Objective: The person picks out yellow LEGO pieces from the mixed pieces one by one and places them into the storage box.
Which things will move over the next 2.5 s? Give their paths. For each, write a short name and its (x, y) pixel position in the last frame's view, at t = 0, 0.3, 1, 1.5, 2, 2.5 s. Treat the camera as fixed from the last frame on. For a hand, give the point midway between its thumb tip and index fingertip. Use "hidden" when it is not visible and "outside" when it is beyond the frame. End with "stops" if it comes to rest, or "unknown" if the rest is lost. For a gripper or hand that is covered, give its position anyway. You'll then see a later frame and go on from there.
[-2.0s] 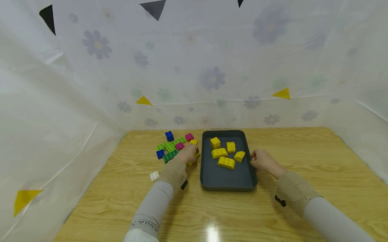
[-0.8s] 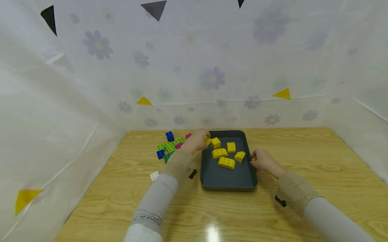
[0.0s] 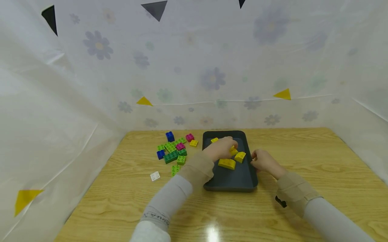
long curved yellow LEGO brick: (233, 151) (241, 161) (241, 174) stops
left hand: (236, 154) (244, 162) (247, 174) (248, 177) (249, 178) unknown

